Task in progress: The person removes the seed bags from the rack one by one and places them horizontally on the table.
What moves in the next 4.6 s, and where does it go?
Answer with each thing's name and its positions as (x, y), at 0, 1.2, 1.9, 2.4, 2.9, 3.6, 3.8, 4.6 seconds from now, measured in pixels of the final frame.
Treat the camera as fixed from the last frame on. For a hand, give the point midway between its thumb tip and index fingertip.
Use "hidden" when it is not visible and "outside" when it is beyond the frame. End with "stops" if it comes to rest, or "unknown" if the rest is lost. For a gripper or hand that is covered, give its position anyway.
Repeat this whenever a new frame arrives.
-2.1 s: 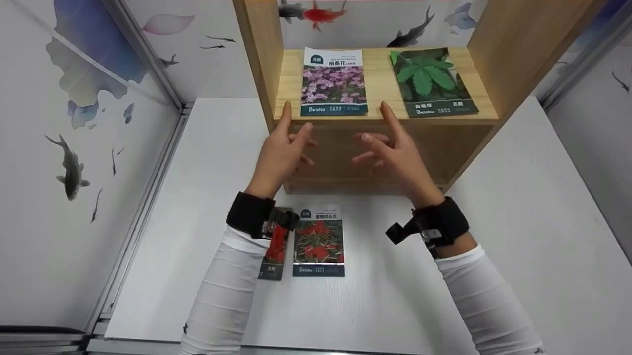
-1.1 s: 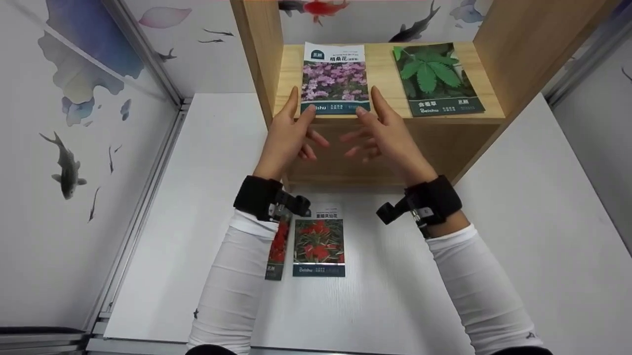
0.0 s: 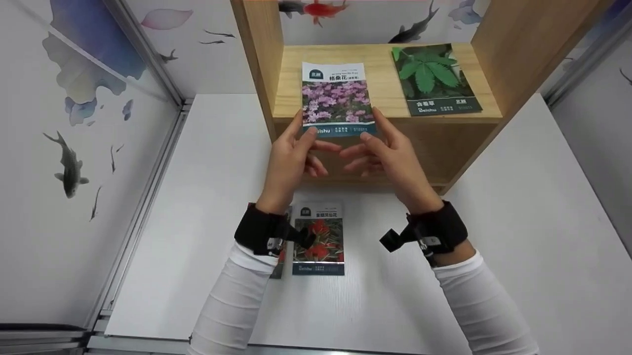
pink flower seed packet: (338, 99) (342, 140) (347, 161) (352, 173) (361, 178) (368, 184) (372, 183) (381, 196)
left hand: (313, 119) (310, 164) (313, 190) (317, 203) (330, 210) (344, 216) (348, 216) (357, 221)
right hand: (373, 121) (385, 164) (390, 188) (395, 203) (401, 209) (405, 214) (409, 214) (413, 226)

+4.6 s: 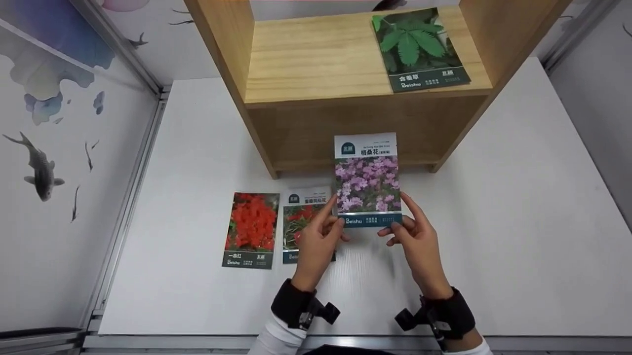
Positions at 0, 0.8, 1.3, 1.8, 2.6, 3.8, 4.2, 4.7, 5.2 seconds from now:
pink flower seed packet: (367, 179) (374, 198) (369, 207) (366, 212) (367, 217) stops
left hand: (343, 208) (351, 223) (349, 228) (346, 231) (351, 233) (353, 235) (354, 231) (360, 217) (357, 193)
right hand: (402, 208) (398, 228) (393, 235) (390, 240) (393, 243) (395, 239) (396, 234) (420, 203) (445, 170)

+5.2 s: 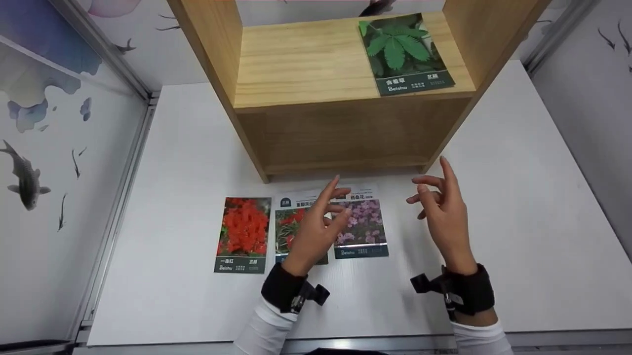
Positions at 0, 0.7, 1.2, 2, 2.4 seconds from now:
left hand: (348, 195) (340, 149) (352, 129) (361, 95) (373, 80)
right hand: (433, 171) (454, 124) (458, 108) (460, 88) (455, 78)

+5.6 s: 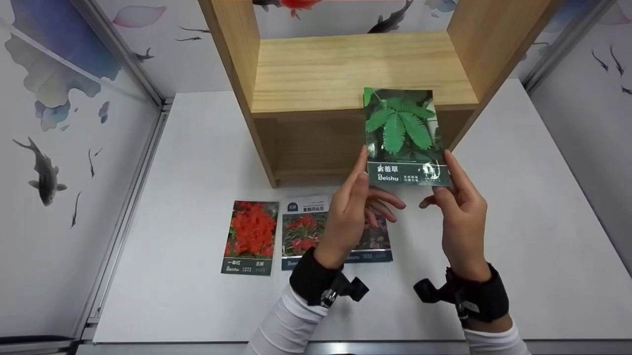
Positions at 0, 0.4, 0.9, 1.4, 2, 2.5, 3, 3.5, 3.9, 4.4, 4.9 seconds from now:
green leaf seed packet: (405, 136) (407, 145) (401, 155) (400, 162) (407, 171) (411, 174) (409, 181) (409, 191) (412, 195) (414, 198) (414, 204)
left hand: (370, 163) (372, 172) (368, 183) (368, 191) (376, 199) (382, 203) (384, 208) (388, 216) (394, 221) (396, 228) (398, 233)
right hand: (446, 170) (456, 179) (448, 187) (445, 195) (448, 203) (447, 206) (444, 209) (441, 215) (442, 219) (445, 222) (446, 226)

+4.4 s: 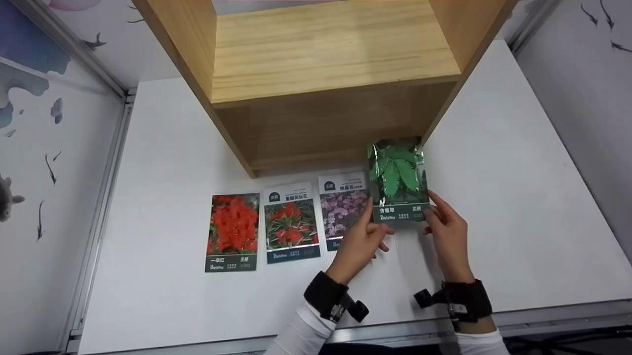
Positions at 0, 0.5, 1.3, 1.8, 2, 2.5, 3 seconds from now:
green leaf seed packet: (398, 179) (399, 185) (406, 191) (404, 191) (402, 191) stops
left hand: (381, 211) (384, 217) (392, 224) stops
right hand: (431, 201) (432, 205) (440, 212) (437, 213) stops

